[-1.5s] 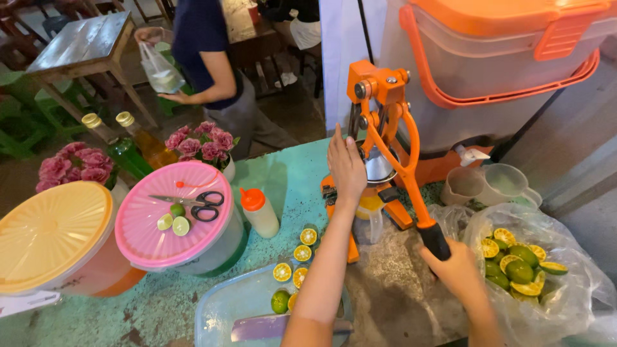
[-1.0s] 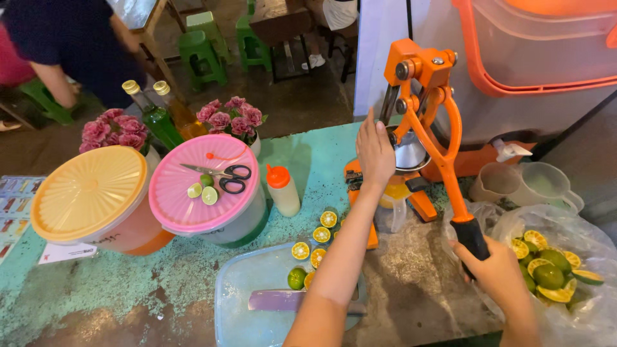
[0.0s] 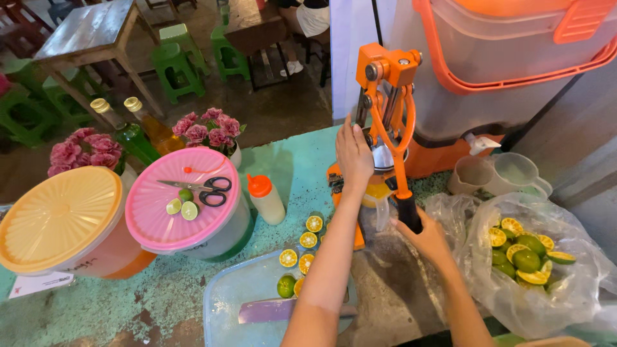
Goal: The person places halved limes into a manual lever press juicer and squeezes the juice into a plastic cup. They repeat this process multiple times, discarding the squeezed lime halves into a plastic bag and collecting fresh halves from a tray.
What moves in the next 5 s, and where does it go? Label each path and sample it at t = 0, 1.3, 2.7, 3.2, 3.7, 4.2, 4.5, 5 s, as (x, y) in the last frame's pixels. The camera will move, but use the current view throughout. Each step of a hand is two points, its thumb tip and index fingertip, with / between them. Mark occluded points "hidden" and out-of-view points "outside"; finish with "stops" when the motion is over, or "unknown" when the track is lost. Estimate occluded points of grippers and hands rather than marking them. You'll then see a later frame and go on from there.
orange juicer lever with black grip: (399, 156) (400, 155) (517, 74) (517, 80) (516, 81) (526, 92) (469, 154) (398, 162)
lime half: hidden hidden hidden (365, 140) (367, 144) (377, 163) (360, 199) (483, 239)
left hand: (357, 127)/(348, 115) (359, 126)/(355, 116) (350, 142)/(362, 128) (359, 132)/(380, 112) (362, 136)/(380, 118) (382, 158)/(375, 151) (367, 192)/(367, 182) (487, 243)/(492, 223)
right hand: (396, 225)/(407, 214) (394, 224)/(406, 208) outside outside outside outside (546, 254)/(562, 234) (405, 230)/(418, 219)

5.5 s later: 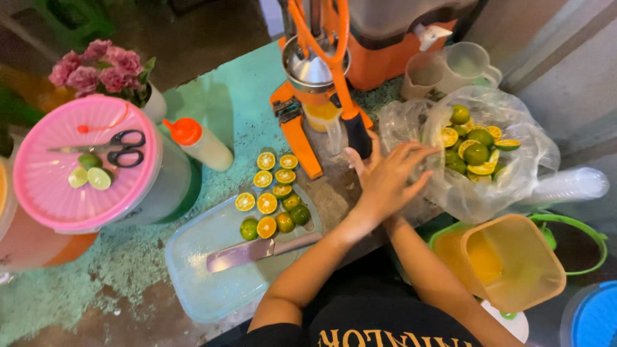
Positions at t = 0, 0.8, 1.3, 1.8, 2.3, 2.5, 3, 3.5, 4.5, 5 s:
orange juicer lever with black grip: (337, 69) (341, 68) (340, 64) (398, 29) outside outside (365, 63) (343, 66) (363, 68) (367, 71)
lime half: (267, 202) (266, 204) (263, 201) (273, 106) (292, 53) hidden hidden hidden hidden hidden
left hand: (424, 175)/(432, 152) (274, 211)/(257, 195) (273, 207)/(254, 193) (277, 115)/(261, 105) (322, 59)/(284, 32) (327, 60)/(277, 16) (281, 35)/(260, 9) (285, 22)/(260, 2) (281, 25)/(259, 9) (279, 25)/(260, 10)
right hand: (348, 151)/(362, 133) (348, 149)/(359, 135) (350, 149)/(364, 133) (506, 146)/(542, 123) outside outside/(616, 35) (385, 154)/(398, 138) (349, 143)/(356, 132) (374, 153)/(385, 149) (384, 158)/(398, 163)

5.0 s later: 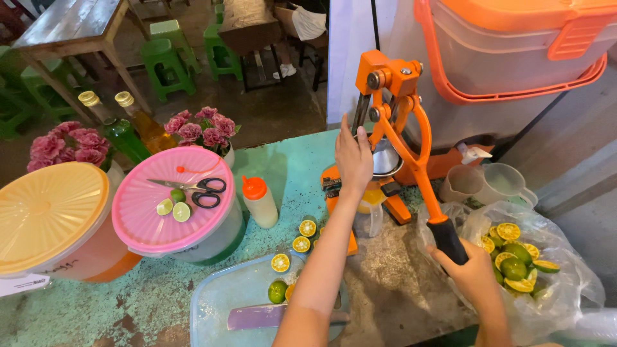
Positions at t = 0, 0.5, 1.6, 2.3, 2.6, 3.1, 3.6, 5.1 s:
orange juicer lever with black grip: (420, 170) (404, 162) (396, 157) (493, 107) (473, 130) (446, 161) (391, 159) (409, 166)
lime half: hidden hidden hidden hidden (370, 152) (337, 181) (466, 226) hidden
lime half: (336, 285) (336, 285) (336, 285) (336, 285) (336, 285) (336, 285) (336, 285) (334, 250)
left hand: (361, 127)/(345, 113) (363, 125)/(344, 111) (360, 129)/(348, 113) (367, 158)/(351, 136) (389, 155)/(372, 133) (323, 179)/(341, 175) (472, 238)/(461, 211) (341, 255)/(331, 241)
right hand: (429, 248)/(442, 255) (407, 232)/(418, 238) (389, 227)/(398, 226) outside unknown

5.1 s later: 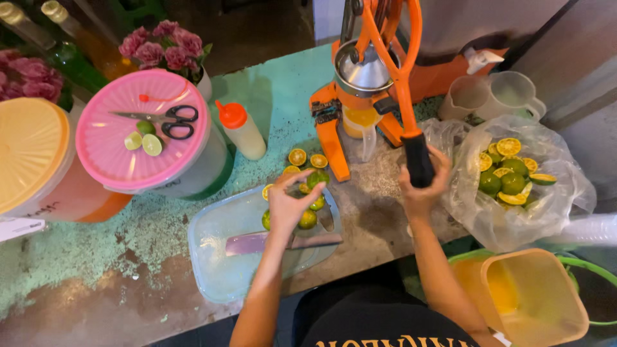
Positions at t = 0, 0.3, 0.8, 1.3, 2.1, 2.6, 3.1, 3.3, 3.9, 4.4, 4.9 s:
orange juicer lever with black grip: (401, 79) (478, 40) outside (496, 1) (388, 69) (411, 77) (398, 69) (415, 74) (418, 78) (410, 78) (395, 70)
lime half: (317, 179) (330, 83) (350, 58) hidden hidden hidden hidden hidden hidden hidden hidden
left hand: (323, 184)/(312, 170) (338, 92)/(321, 74) (362, 65)/(346, 47) (365, 80)/(331, 34) (341, 23)/outside (336, 16)/outside (337, 20)/(318, 3) (339, 23)/(320, 7) (343, 27)/(322, 13) (340, 28)/(322, 13) (334, 26)/(320, 13)
right hand: (403, 165)/(429, 150) (584, 156)/outside outside outside (383, 138)/(391, 136) (419, 159)/(428, 157) (394, 142)/(403, 145) (422, 161)/(434, 162) (425, 164)/(434, 172) (410, 158)/(422, 166) (388, 148)/(403, 137)

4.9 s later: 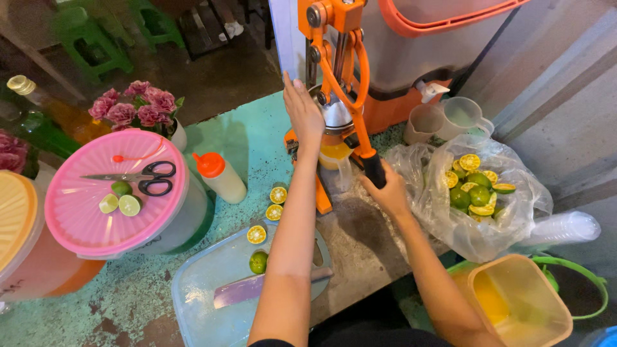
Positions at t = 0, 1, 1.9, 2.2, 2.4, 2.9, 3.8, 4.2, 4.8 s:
orange juicer lever with black grip: (357, 112) (396, 11) outside (426, 90) (377, 116) (350, 111) (354, 114) (354, 113) (395, 113)
lime half: hidden (325, 110) (313, 98) (288, 118) (299, 137) (483, 165) hidden hidden hidden
lime half: (301, 209) (301, 209) (301, 209) (301, 209) (301, 209) (301, 209) (301, 209) (298, 212) (292, 189)
left hand: (298, 82)/(285, 72) (343, 110)/(326, 92) (325, 102)/(306, 85) (281, 126)/(288, 119) (288, 145)/(302, 135) (484, 176)/(482, 151) (306, 223)/(286, 213) (309, 217)/(288, 208) (280, 196)/(289, 174)
right hand: (362, 179)/(373, 168) outside/(597, 32) outside/(614, 24) (510, 204)/(546, 178) (394, 190)/(409, 172) (359, 183)/(375, 165) (360, 188)/(370, 173) (362, 187)/(371, 172) (449, 203)/(483, 193)

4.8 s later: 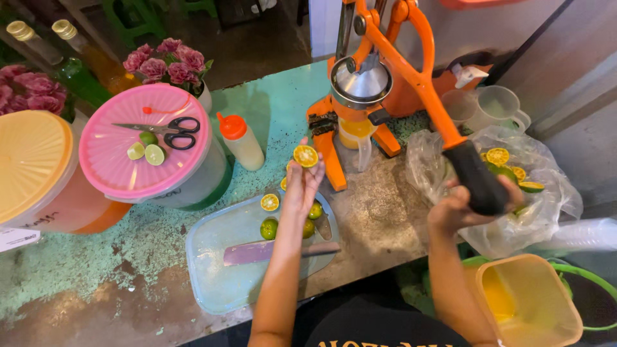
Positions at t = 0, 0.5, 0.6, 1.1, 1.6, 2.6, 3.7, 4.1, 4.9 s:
orange juicer lever with black grip: (424, 85) outside outside (486, 1) (407, 85) (387, 84) (404, 83) (391, 83) (414, 82)
lime half: (306, 156) (341, 75) (347, 73) hidden hidden hidden hidden hidden hidden
left hand: (293, 160)/(304, 141) (357, 86)/(311, 38) (364, 82)/(315, 28) (373, 81)/(306, 30) (337, 41)/(314, 17) (337, 42)/(311, 25) (340, 38)/(314, 21) (341, 39)/(314, 23) (321, 46)/(314, 26)
right hand: (465, 186)/(504, 180) outside outside outside (413, 158)/(424, 153) (383, 147)/(394, 146) (407, 159)/(416, 163) (388, 151)/(396, 158) (431, 180)/(473, 165)

